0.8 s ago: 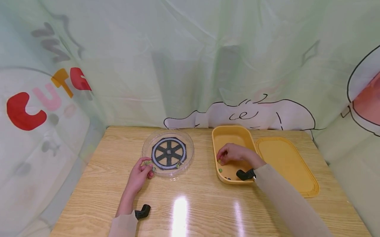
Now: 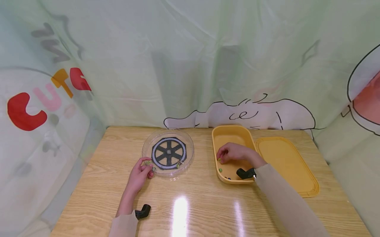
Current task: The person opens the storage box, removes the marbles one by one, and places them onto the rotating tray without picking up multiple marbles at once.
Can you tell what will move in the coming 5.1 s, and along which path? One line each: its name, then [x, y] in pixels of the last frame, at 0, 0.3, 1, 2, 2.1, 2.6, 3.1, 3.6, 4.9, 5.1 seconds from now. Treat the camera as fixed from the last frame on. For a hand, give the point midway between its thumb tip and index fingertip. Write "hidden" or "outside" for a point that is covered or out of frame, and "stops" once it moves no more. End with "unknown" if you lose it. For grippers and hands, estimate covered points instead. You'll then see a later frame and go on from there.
yellow-green glass marble: [219, 159] [219, 158] [221, 153] [200, 145] [196, 146] [189, 150] [183, 155] hidden hidden hidden
right hand: [228, 160] [228, 160] [230, 154] [209, 147] [206, 147] [198, 150] [193, 153] [195, 153] [225, 145] [228, 148]

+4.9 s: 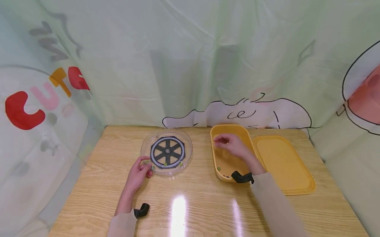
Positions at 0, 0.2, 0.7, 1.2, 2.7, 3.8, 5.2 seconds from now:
right hand: [223, 144] [227, 147] [229, 161] [229, 170] [229, 172] [230, 176] [232, 180]

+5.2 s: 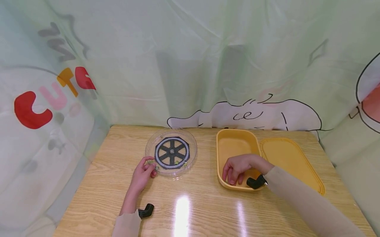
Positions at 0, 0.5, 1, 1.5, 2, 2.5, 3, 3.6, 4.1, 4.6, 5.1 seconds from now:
green glass marble: hidden [223, 174] [246, 148] stops
red glass marble: hidden hidden hidden hidden [220, 173] [218, 174] [217, 172] [218, 168] [220, 167] [222, 163] [222, 159]
right hand: [238, 182] [238, 184] [238, 184] [232, 179] [229, 170] [229, 172] [227, 170] [227, 169] [228, 168] [231, 164] [229, 158]

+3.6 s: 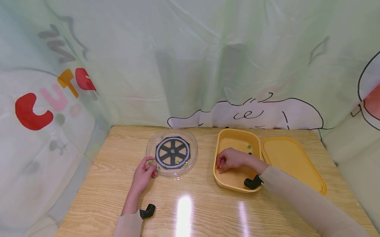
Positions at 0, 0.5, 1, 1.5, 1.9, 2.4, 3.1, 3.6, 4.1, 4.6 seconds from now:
red glass marble: [218, 168] [220, 167] [222, 163] [222, 158] [209, 152] [196, 150] [190, 156] stops
right hand: [228, 169] [229, 168] [232, 163] [230, 158] [219, 153] [206, 152] [205, 148] [226, 140] [252, 134] [250, 132]

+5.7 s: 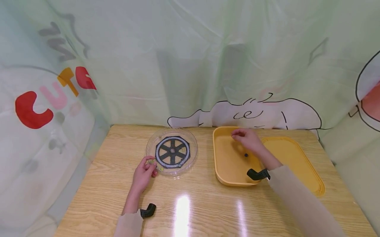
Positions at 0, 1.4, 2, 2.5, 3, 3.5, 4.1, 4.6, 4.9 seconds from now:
blue glass marble: [246, 155] [246, 155] [246, 155] [246, 155] [246, 155] [242, 166] [237, 181] [235, 179] [234, 175]
right hand: [241, 136] [245, 155] [247, 168] [249, 177] [250, 181] [250, 182] [247, 182] [244, 180] [243, 176]

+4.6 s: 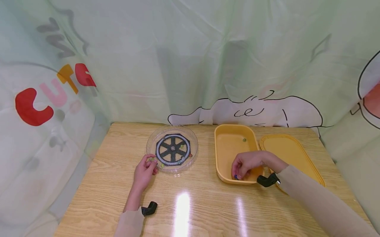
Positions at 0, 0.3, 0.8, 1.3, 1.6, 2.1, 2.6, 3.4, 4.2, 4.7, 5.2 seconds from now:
blue glass marble: [236, 177] [235, 173] [230, 168] [225, 157] [209, 160] [189, 155] [185, 155] [154, 146] stops
right hand: [245, 178] [244, 174] [240, 167] [233, 158] [215, 161] [196, 156] [191, 152] [197, 149] [235, 132] [237, 131] [238, 133]

